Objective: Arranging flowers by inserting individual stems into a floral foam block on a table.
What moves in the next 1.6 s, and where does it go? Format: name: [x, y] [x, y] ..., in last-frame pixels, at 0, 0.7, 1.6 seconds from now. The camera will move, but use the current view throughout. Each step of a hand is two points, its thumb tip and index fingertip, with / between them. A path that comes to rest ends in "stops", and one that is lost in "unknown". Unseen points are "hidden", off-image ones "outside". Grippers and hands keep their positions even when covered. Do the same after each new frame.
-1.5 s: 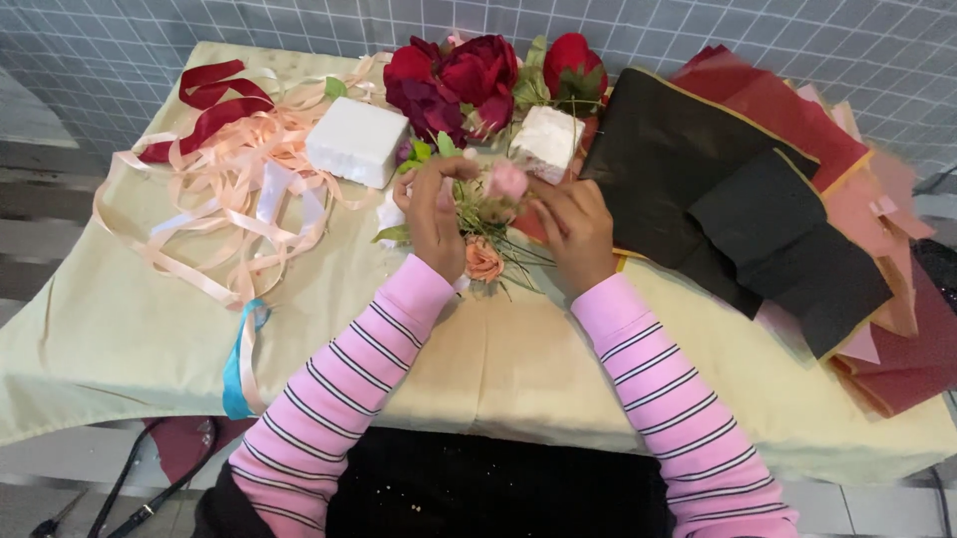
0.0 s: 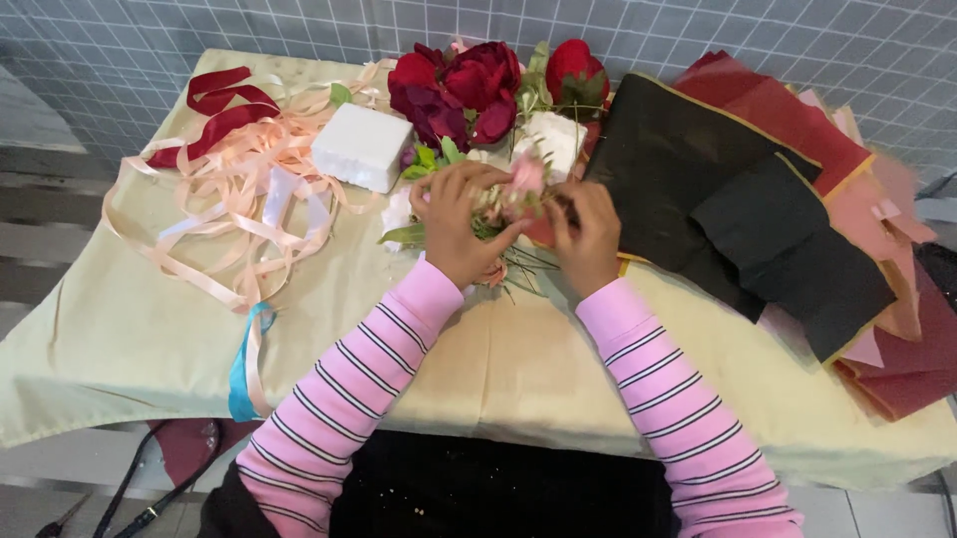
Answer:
pink flower sprig with small cream blossoms: [522, 184] [517, 185] [504, 203]
left hand: [529, 221]/[510, 182] [500, 200]/[503, 198] [514, 213]/[497, 210]
right hand: [548, 203]/[552, 195] [551, 207]/[545, 191] [530, 217]/[522, 191]

